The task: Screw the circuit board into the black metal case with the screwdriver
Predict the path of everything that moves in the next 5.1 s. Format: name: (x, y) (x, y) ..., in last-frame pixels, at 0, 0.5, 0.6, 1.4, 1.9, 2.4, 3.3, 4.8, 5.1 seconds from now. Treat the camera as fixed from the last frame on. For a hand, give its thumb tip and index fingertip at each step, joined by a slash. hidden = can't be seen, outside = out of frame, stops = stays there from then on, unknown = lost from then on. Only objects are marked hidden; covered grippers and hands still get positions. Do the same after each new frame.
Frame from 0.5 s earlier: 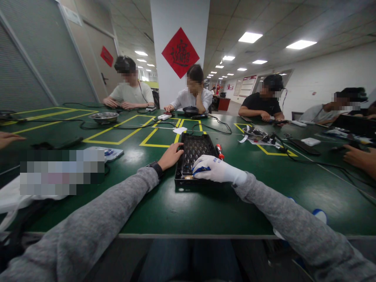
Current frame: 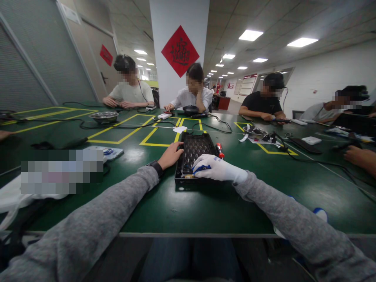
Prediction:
left hand: (182, 149)/(184, 144) (182, 149)/(184, 144) (182, 149)/(184, 144) (183, 149)/(184, 144) (182, 149)/(183, 140) (182, 148)/(183, 141) (182, 149)/(184, 142) (188, 151)/(188, 152) (189, 152)/(189, 152)
right hand: (197, 177)/(194, 175) (197, 176)/(194, 175) (197, 177)/(194, 175) (207, 150)/(206, 134) (196, 153)/(196, 147) (196, 147)/(196, 150) (194, 159)/(193, 158) (194, 149)/(191, 149) (192, 151)/(191, 151)

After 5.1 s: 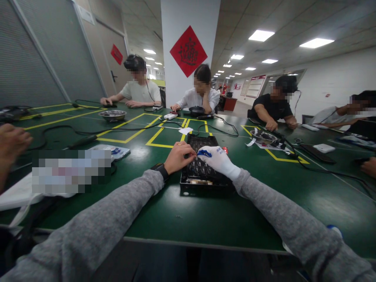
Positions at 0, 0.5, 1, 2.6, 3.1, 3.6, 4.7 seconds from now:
red and black screwdriver: (226, 151) (226, 151) (226, 151) (226, 151) (226, 151) hidden (211, 137)
left hand: (196, 157)/(196, 157) (190, 150)/(186, 154) (190, 152)/(185, 157) (190, 153)/(187, 156) (187, 154)/(186, 156) (192, 152)/(193, 153) (204, 168)/(202, 171)
right hand: (200, 156)/(198, 155) (195, 165)/(198, 168) (194, 177)/(193, 178) (192, 177)/(192, 177) (217, 148)/(225, 146) unknown

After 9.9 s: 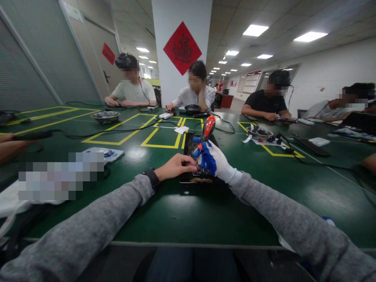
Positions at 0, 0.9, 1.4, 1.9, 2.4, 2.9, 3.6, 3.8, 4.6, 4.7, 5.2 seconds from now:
left hand: (197, 169)/(195, 170) (188, 165)/(190, 179) (189, 162)/(189, 175) (197, 168)/(197, 172) (196, 166)/(196, 168) (196, 169)/(193, 169) (196, 170)/(195, 172) stops

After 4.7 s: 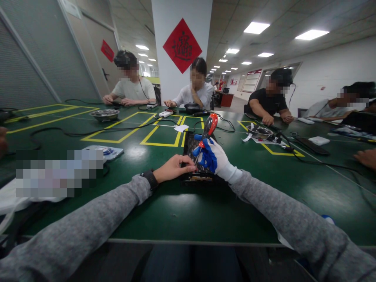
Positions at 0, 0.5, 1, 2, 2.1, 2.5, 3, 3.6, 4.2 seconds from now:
red and black screwdriver: (206, 135) (206, 135) (207, 135) (214, 134) (218, 135) (223, 133) (222, 132) (222, 131) (213, 123)
left hand: (197, 169)/(195, 171) (196, 169)/(195, 171) (195, 165)/(196, 168) (197, 155)/(193, 158) (197, 158)/(197, 155) (199, 160)/(198, 159) (197, 162)/(202, 153) (195, 161)/(201, 153) (198, 162)/(200, 152)
right hand: (205, 140)/(198, 137) (206, 139)/(198, 137) (209, 138)/(201, 136) (212, 137)/(208, 137) (216, 134)/(211, 135) (223, 132)/(216, 133) (222, 133)/(215, 131) (219, 134)/(214, 131) (211, 126)/(207, 125)

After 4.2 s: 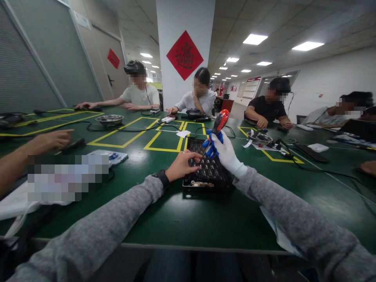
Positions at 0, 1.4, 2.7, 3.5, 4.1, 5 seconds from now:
red and black screwdriver: (216, 132) (232, 147) (233, 142) (224, 142) stops
left hand: (201, 168)/(203, 158) (203, 163)/(208, 177) (208, 158)/(208, 163) (210, 171)/(210, 172) stops
right hand: (214, 135)/(210, 133) (230, 152)/(224, 149) (234, 139)/(228, 140) (223, 146)/(216, 145) stops

